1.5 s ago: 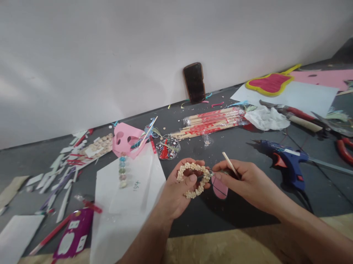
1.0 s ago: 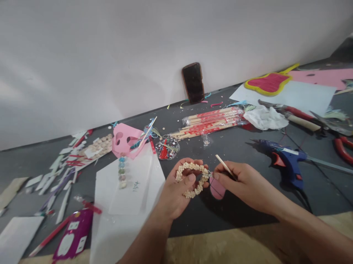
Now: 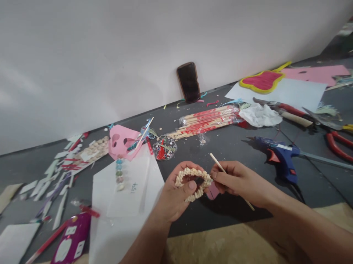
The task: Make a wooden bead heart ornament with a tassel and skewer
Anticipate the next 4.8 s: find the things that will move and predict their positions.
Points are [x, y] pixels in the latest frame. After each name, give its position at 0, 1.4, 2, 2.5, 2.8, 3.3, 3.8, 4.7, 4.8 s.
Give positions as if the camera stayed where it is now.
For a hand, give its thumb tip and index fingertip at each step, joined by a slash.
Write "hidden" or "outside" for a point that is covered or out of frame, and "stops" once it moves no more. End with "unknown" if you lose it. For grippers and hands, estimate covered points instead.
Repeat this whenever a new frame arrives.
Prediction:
wooden bead heart: [194, 184] [187, 180] [190, 178] [187, 176] [192, 177] [189, 181] [193, 181] [190, 179] [188, 179]
pale green tassel: hidden [223, 186] [208, 178] [207, 177] [202, 185] [192, 198] [198, 195] [191, 194] [187, 195]
wooden skewer: [232, 181] [232, 180] [229, 180] [223, 173] [215, 182] [238, 175] [224, 191] [219, 210] [241, 185]
left hand: [197, 183]/[195, 170] [190, 175]/[189, 163] [197, 176]/[194, 164] [195, 173]/[191, 162] [196, 176]/[196, 164] [190, 171]/[194, 165] [189, 169]/[196, 164] [183, 167]/[194, 162] [179, 165]/[192, 161]
right hand: [210, 175]/[217, 186] [208, 172]/[215, 182] [207, 181]/[212, 187] [209, 178]/[212, 189] [206, 188]/[209, 199] [212, 170]/[211, 166] [214, 184]/[200, 185] [212, 186]/[198, 182] [218, 172]/[208, 168]

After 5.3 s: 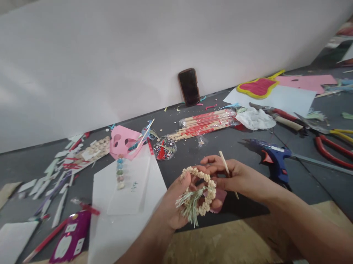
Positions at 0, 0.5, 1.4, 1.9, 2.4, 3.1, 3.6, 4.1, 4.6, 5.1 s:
wooden bead heart: [199, 190] [207, 197] [199, 191] [193, 185] [190, 181] [195, 176] [196, 176] [193, 177] [188, 178] [196, 178]
pale green tassel: [191, 203] [200, 212] [217, 179] [214, 176] [212, 176] [199, 175] [204, 174] [208, 172] [212, 170] hidden
wooden skewer: [229, 175] [224, 177] [236, 171] [235, 162] [234, 160] [237, 177] [233, 187] [229, 165] [241, 168] [245, 169]
left hand: [189, 171]/[202, 171] [195, 173]/[211, 169] [195, 173]/[199, 168] [190, 170]/[191, 165] [190, 167]/[188, 161] [197, 161]/[195, 156] [198, 162]/[196, 158] [198, 166]/[193, 159] [192, 165]/[188, 161] [201, 168]/[193, 160]
right hand: [211, 182]/[201, 179] [213, 201]/[204, 200] [217, 180]/[221, 181] [213, 177]/[216, 179] [213, 172]/[210, 174] [217, 169]/[215, 173] [220, 170]/[216, 174] [209, 183]/[199, 163] [214, 170]/[219, 175] [216, 169]/[214, 173]

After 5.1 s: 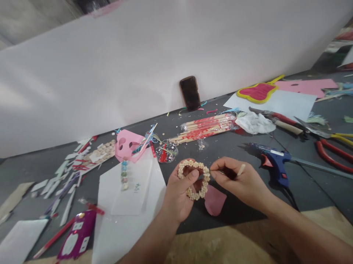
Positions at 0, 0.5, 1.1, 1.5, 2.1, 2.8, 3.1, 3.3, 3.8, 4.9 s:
wooden bead heart: [194, 180] [193, 180] [192, 179] [190, 180] [183, 172] [201, 171] [212, 178] [224, 168] [218, 162] [211, 166]
pale green tassel: hidden hidden hidden hidden hidden hidden [221, 217] [222, 210] [222, 197] [203, 187]
wooden skewer: [240, 172] [236, 184] [238, 190] [233, 182] [236, 162] [245, 150] [281, 174] [290, 178] [264, 188] [239, 166]
left hand: [199, 170]/[192, 162] [202, 174]/[195, 164] [199, 173]/[192, 164] [197, 172]/[189, 165] [192, 170]/[189, 159] [214, 178]/[222, 135] [221, 189]/[214, 122] [193, 175]/[201, 137] [225, 180]/[223, 172] [206, 191]/[205, 180]
right hand: [213, 172]/[212, 175] [213, 173]/[209, 176] [214, 176]/[207, 177] [213, 172]/[208, 174] [217, 162]/[213, 163] [211, 162]/[204, 158] [231, 162]/[224, 160] [254, 153]/[251, 152] [242, 160]/[239, 156] [212, 157]/[216, 160]

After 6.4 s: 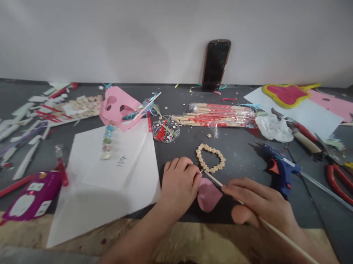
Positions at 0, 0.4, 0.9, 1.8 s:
wooden skewer: [254, 213] [240, 203] [269, 189] [287, 199]
left hand: [197, 172]/[197, 175] [197, 172]/[197, 175] [204, 176]/[203, 171] [223, 204]/[219, 197]
right hand: [236, 212]/[221, 192] [234, 214]/[219, 192] [239, 186]/[241, 189] [262, 184]/[260, 182]

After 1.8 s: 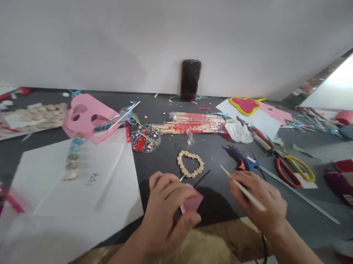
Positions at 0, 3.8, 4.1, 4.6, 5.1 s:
pale green tassel: [181, 179] [168, 186] [168, 186] [174, 183] [178, 180]
wooden skewer: [241, 188] [207, 147] stops
thin toothpick: hidden hidden [183, 230] [212, 185] [188, 174]
left hand: [200, 204]/[198, 198] outside/[27, 184] [187, 228]/[186, 229] [199, 202]/[199, 192] [180, 180]/[176, 178]

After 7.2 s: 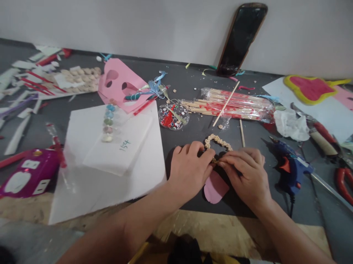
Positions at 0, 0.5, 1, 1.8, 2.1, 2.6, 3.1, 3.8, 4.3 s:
left hand: [210, 162]/[212, 154] [210, 163]/[212, 155] [210, 163]/[211, 155] [205, 165]/[204, 166] [207, 166]/[206, 168] [205, 168]/[205, 169] [203, 170]/[203, 173] [202, 169]/[203, 173] [202, 177]/[201, 180]
right hand: [221, 161]/[220, 161] [220, 160]/[218, 161] [220, 160]/[219, 161] [220, 161]/[219, 162] [219, 162]/[220, 164] [219, 167]/[219, 169] [221, 168]/[223, 171] [218, 172]/[217, 173] [218, 170]/[219, 171]

